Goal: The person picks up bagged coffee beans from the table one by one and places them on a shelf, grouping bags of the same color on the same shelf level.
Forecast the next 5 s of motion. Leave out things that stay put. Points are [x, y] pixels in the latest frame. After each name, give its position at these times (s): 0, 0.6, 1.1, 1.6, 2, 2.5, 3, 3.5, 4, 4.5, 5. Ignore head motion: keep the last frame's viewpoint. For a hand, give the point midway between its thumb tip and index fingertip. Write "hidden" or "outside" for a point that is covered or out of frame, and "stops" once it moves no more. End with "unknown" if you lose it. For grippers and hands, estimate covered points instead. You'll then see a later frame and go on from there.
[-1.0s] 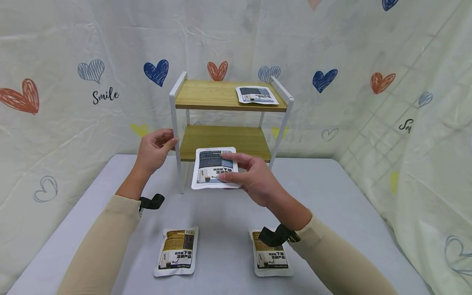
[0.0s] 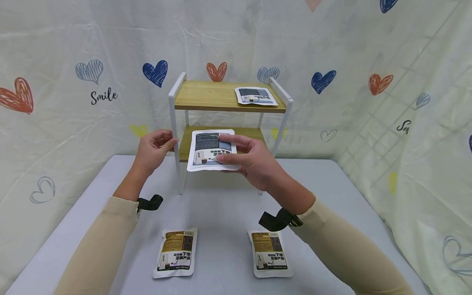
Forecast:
white and blue coffee bag: [212, 150] [210, 138] [209, 125] [209, 116] [207, 111] [207, 107] [207, 103] [206, 100] [205, 98] stops
right hand: [225, 147] [223, 135] [222, 120] [221, 113] [219, 109] [218, 107] [218, 104] [217, 104] [215, 102] stops

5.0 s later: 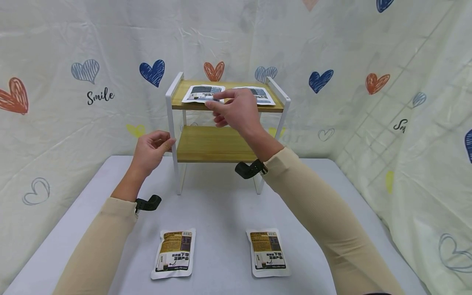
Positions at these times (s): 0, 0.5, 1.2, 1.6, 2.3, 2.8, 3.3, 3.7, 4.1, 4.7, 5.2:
right hand: [214, 100] [214, 101] [216, 99] [220, 113] [235, 155] [249, 186] [259, 204] [269, 219] [276, 231] [275, 243] [274, 248]

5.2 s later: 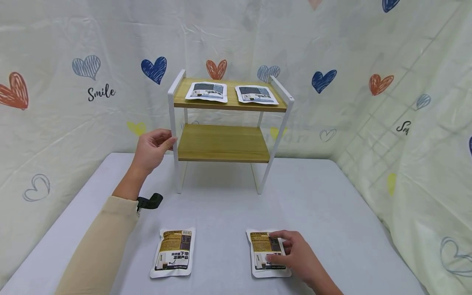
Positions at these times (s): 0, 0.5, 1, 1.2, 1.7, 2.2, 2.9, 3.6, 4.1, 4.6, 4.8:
white and brown coffee bag: [268, 252] [268, 253] [267, 253] [267, 253] [267, 253] [266, 251] [264, 248] [261, 242] [257, 237] [255, 231] [255, 229]
right hand: [275, 249] [274, 249] [273, 249] [273, 250] [272, 249] [271, 249] [267, 246] [265, 240] [263, 235] [260, 228] [259, 226]

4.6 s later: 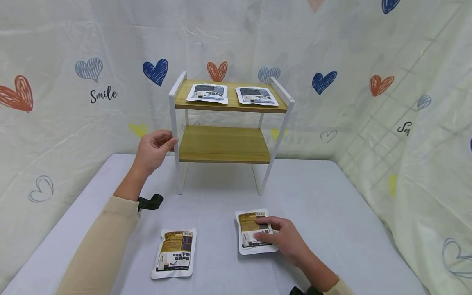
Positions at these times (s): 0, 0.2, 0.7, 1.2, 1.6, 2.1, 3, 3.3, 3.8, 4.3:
white and brown coffee bag: [256, 232] [255, 230] [254, 223] [253, 215] [252, 210] [252, 204] [252, 190] [253, 186] [252, 179] [252, 175]
right hand: [261, 229] [260, 227] [258, 220] [258, 213] [258, 208] [257, 203] [259, 191] [259, 186] [260, 179] [259, 176]

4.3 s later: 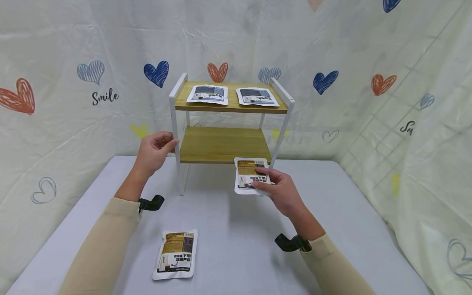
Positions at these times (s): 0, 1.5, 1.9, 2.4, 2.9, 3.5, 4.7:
white and brown coffee bag: [253, 176] [251, 168] [252, 167] [251, 163] [251, 162] [251, 158] [249, 151]
right hand: [260, 177] [260, 174] [260, 173] [261, 170] [260, 167] [261, 164] [260, 159]

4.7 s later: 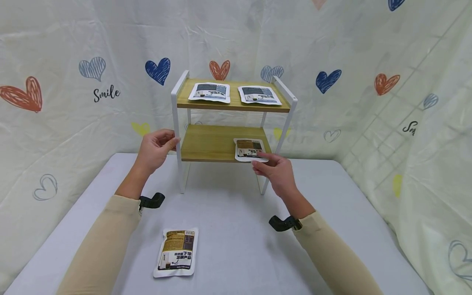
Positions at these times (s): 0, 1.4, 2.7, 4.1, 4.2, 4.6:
right hand: [261, 158] [259, 154] [248, 171] [212, 224] [209, 227] [200, 239]

